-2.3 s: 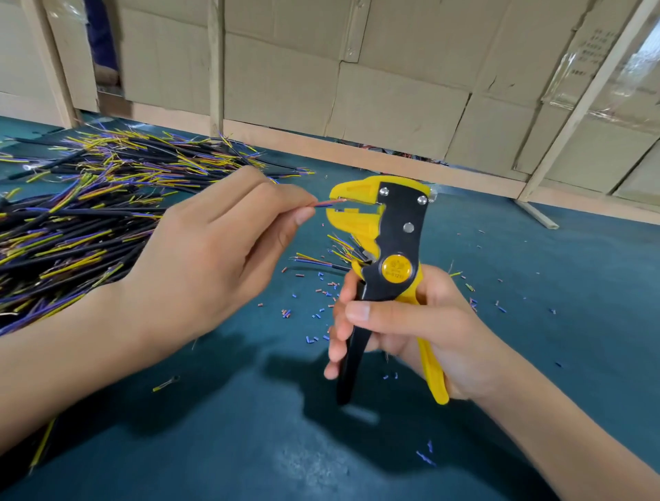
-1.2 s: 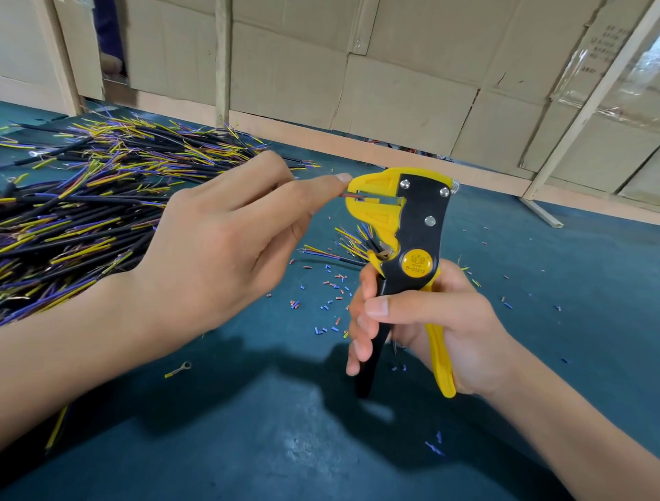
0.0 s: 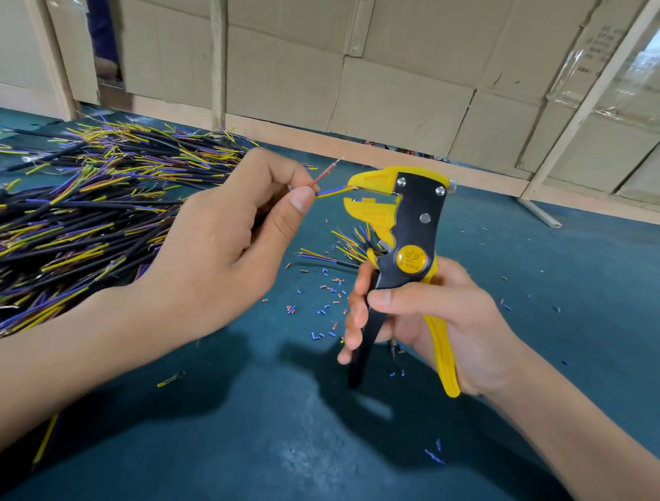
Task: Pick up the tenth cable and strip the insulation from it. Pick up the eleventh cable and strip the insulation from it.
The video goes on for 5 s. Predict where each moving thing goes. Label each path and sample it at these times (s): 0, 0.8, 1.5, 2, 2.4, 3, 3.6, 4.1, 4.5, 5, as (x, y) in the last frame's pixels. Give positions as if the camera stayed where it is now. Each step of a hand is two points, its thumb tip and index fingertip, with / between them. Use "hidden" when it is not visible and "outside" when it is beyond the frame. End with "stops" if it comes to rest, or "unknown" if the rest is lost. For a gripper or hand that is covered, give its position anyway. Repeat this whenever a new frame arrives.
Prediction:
yellow and black wire stripper: (410, 259) (411, 255) (466, 228) (458, 230) (456, 234) (416, 266) (407, 270) (410, 270) (449, 231) (533, 216)
short black three-wire cable: (276, 205) (269, 217) (311, 258) (294, 265) (312, 256) (278, 199) (286, 209) (287, 210) (264, 205) (264, 245)
left hand: (303, 188)/(302, 193) (320, 202)/(303, 174) (355, 261)/(352, 241) (351, 254)/(346, 239) (356, 247)/(353, 255) (311, 178)/(308, 196) (314, 182)/(313, 199) (316, 186)/(309, 202) (303, 194)/(301, 171) (280, 249)/(253, 229)
right hand: (367, 303)/(352, 298) (358, 292)/(351, 287) (379, 265)/(391, 242) (384, 248)/(389, 242) (378, 262)/(387, 246) (363, 297)/(365, 316) (354, 296)/(361, 319) (354, 304)/(372, 322) (397, 245)/(389, 257) (484, 224)/(486, 228)

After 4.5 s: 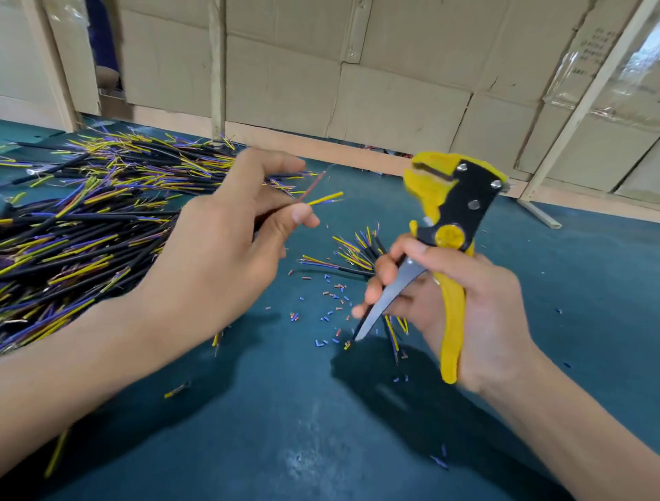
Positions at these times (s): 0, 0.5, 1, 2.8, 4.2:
yellow and black wire stripper: (449, 238) (532, 219) (485, 222) (502, 222) (471, 230)
short black three-wire cable: (266, 215) (266, 252) (325, 207) (366, 235) (361, 184)
left hand: (304, 203)/(302, 180) (281, 256)/(255, 236) (315, 210)/(322, 205) (358, 242)/(382, 258) (372, 250)/(389, 216)
right hand: (398, 251)/(391, 263) (483, 228)/(486, 232) (425, 236)/(429, 241) (446, 218)/(442, 231) (393, 257)/(407, 244)

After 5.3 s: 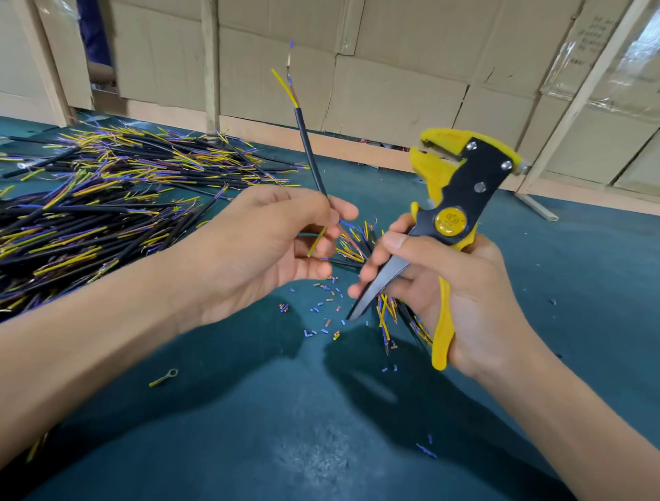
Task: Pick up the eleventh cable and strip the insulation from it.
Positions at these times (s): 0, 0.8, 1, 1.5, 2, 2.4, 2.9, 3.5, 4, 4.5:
yellow and black wire stripper: (451, 221) (416, 253) (419, 249) (432, 249) (428, 249) (448, 239) (426, 245) (426, 249) (427, 249) (432, 250)
short black three-wire cable: (311, 160) (252, 120) (256, 125) (253, 122) (251, 118) (253, 117) (249, 119) (256, 124) stops
left hand: (337, 221)/(360, 221) (321, 157)/(341, 164) (325, 166)/(340, 176) (325, 168)/(340, 178) (320, 169)/(337, 178) (327, 169)/(342, 182) (322, 168)/(337, 178) (321, 169)/(340, 176) (311, 174)/(333, 184) (320, 174)/(342, 186)
right hand: (382, 246)/(387, 243) (364, 266)/(368, 272) (361, 261)/(370, 271) (367, 250)/(385, 296) (365, 258)/(378, 295) (374, 253)/(409, 302) (369, 259)/(373, 288) (368, 262)/(369, 282) (368, 265)/(373, 292) (371, 270)/(385, 303)

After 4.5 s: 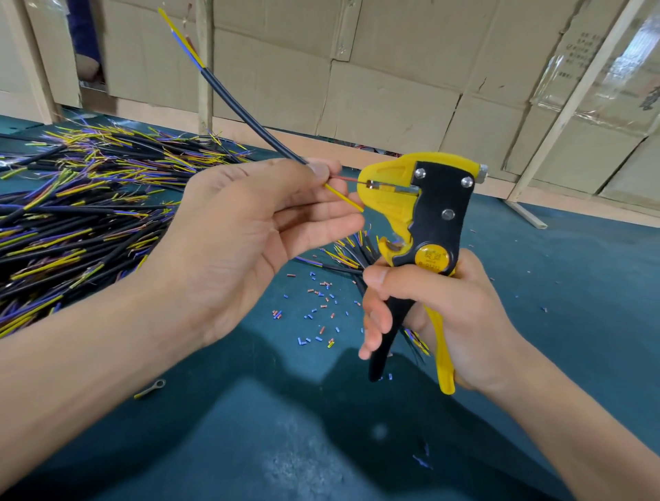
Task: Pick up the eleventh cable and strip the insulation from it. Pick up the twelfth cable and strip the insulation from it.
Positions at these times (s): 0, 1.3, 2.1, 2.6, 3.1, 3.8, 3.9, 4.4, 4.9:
yellow and black wire stripper: (431, 258) (417, 272) (413, 270) (410, 269) (411, 272) (448, 233) (476, 218) (596, 226) (537, 219)
short black three-wire cable: (252, 123) (308, 106) (297, 112) (290, 112) (301, 110) (275, 130) (310, 151) (374, 254) hidden
left hand: (318, 179)/(340, 191) (339, 183)/(364, 173) (327, 192)/(338, 193) (328, 194)/(338, 197) (329, 192)/(337, 205) (298, 189)/(303, 196) (315, 216)/(324, 219) (358, 227)/(382, 223) (207, 245)/(220, 228)
right hand: (369, 278)/(382, 312) (369, 274)/(369, 298) unknown

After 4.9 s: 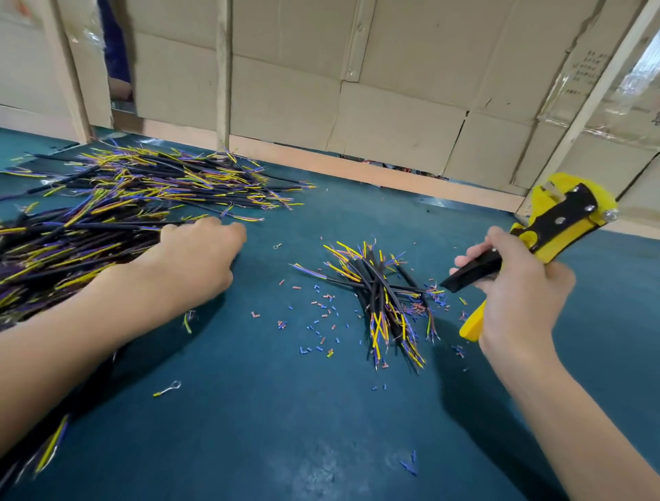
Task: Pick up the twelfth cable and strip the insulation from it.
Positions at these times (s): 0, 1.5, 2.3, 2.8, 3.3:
yellow and black wire stripper: (526, 240) (436, 264) (405, 273) (413, 264) (410, 266)
short black three-wire cable: hidden (284, 275) (278, 227) (291, 232) (305, 249)
left hand: (220, 258)/(232, 242) (330, 267)/(329, 251) (290, 232)/(293, 217) (300, 220)/(317, 210) (305, 247)/(310, 242)
right hand: (493, 233)/(488, 250) (360, 279)/(375, 270) (341, 285)/(347, 308) (360, 262)/(342, 285) (349, 277)/(343, 281)

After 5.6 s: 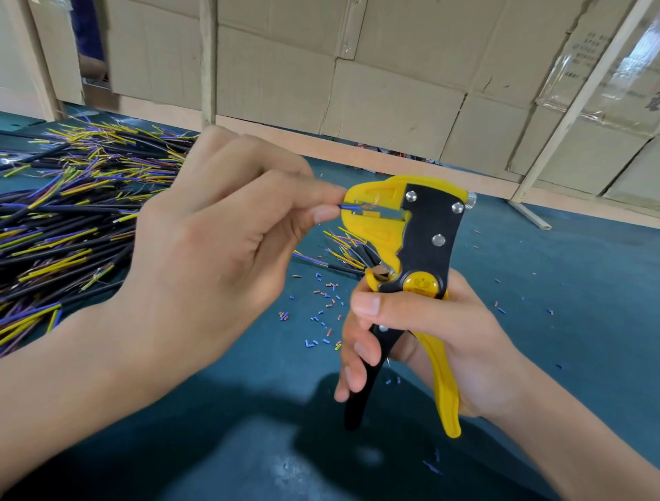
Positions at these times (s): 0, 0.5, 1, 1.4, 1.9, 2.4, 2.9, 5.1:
yellow and black wire stripper: (421, 285) (423, 275) (425, 266) (460, 244) (454, 247) (453, 246) (459, 243) (407, 290)
short black three-wire cable: hidden hidden (303, 207) (313, 227) (324, 256) (313, 246) (306, 254) hidden

